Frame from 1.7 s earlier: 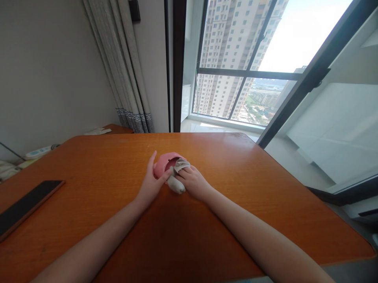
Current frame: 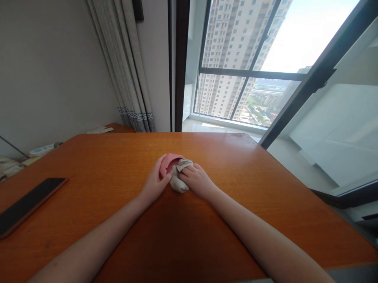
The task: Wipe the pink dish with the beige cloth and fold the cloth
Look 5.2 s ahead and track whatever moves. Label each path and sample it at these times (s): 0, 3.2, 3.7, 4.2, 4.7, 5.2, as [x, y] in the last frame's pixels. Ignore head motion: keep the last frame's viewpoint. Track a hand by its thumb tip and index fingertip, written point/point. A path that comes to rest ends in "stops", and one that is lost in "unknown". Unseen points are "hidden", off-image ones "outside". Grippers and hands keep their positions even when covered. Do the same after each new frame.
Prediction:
left hand: [172, 172]/[165, 156] [167, 164]/[170, 161] [170, 167]/[165, 160] [168, 168]/[166, 163] [163, 166]/[162, 163] [162, 162]/[163, 159]
right hand: [181, 179]/[180, 179] [183, 180]/[181, 181] [180, 182]/[180, 185] [176, 183]/[171, 181] [171, 182]/[167, 179] [173, 182]/[170, 181]

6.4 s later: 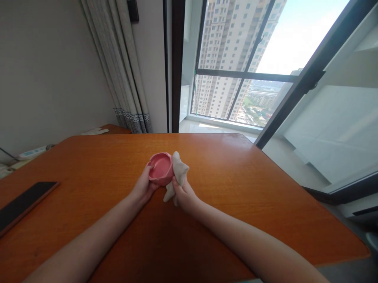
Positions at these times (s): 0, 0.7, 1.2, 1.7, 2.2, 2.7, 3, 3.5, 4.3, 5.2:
pink dish: [161, 169] [167, 170] [169, 176] [173, 175] [168, 170] [171, 170] [171, 175] [172, 177] [171, 170] [169, 171]
beige cloth: [178, 175] [184, 169] [185, 170] [188, 167] [186, 169] [187, 169] [186, 169] [187, 169] [188, 169] [186, 172]
left hand: [157, 165]/[159, 162] [162, 166]/[167, 161] [164, 168]/[167, 162] [166, 168]/[170, 162] [167, 171]/[164, 160] [166, 170]/[164, 162] [167, 171]/[165, 165] [165, 170]/[167, 166] [163, 169]/[165, 161] [160, 168]/[161, 164]
right hand: [173, 175]/[173, 165] [179, 167]/[177, 158] [181, 166]/[176, 164] [183, 165]/[179, 161] [182, 166]/[180, 159] [184, 166]/[181, 161] [183, 166]/[178, 163] [184, 166]/[179, 161] [184, 169]/[182, 160] [181, 170]/[178, 166]

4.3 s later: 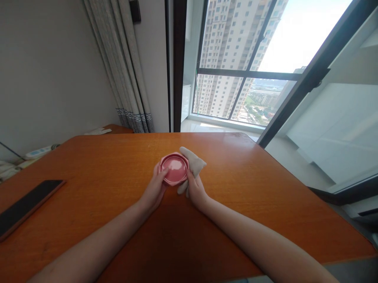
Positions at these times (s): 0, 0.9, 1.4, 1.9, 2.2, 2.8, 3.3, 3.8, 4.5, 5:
pink dish: [174, 168] [173, 170] [169, 169] [169, 171] [164, 167] [194, 163] [233, 155] [230, 156] stops
beige cloth: [192, 167] [190, 170] [188, 170] [187, 173] [182, 176] [179, 178] [179, 176] [178, 178] [178, 180] [167, 171]
left hand: [167, 167]/[168, 160] [164, 166]/[164, 163] [163, 164]/[165, 163] [161, 165]/[162, 163] [155, 163]/[160, 160] [171, 170]/[178, 165] [179, 191]/[178, 187] [175, 186]/[174, 187] [171, 171]/[167, 172] [147, 157]/[146, 158]
right hand: [188, 167]/[185, 159] [184, 168]/[182, 165] [183, 166]/[182, 162] [182, 168]/[180, 164] [181, 169]/[177, 167] [202, 155]/[196, 150] [244, 152]/[239, 150] [241, 152]/[236, 152] [236, 148]/[241, 137] [176, 187]/[181, 192]

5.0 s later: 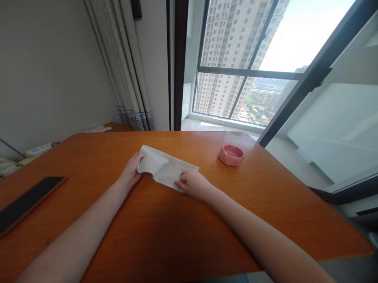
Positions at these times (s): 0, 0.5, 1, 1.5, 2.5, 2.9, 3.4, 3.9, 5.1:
beige cloth: [168, 168] [170, 166] [168, 166] [169, 166] [170, 166] [167, 167] [167, 164] [169, 167] [224, 187]
left hand: [148, 155]/[147, 155] [148, 163]/[143, 163] [146, 161]/[143, 160] [147, 164]/[141, 166] [150, 168]/[147, 156] [141, 171]/[142, 157] [170, 171]/[177, 159] [174, 172]/[181, 168] [164, 169]/[164, 161]
right hand: [176, 184]/[181, 190] [196, 169]/[198, 161] [195, 165]/[196, 155] [198, 166]/[195, 166] [190, 170]/[192, 160] [189, 171]/[191, 161] [178, 178]/[180, 166] [178, 179]/[180, 165] [224, 192]/[227, 182]

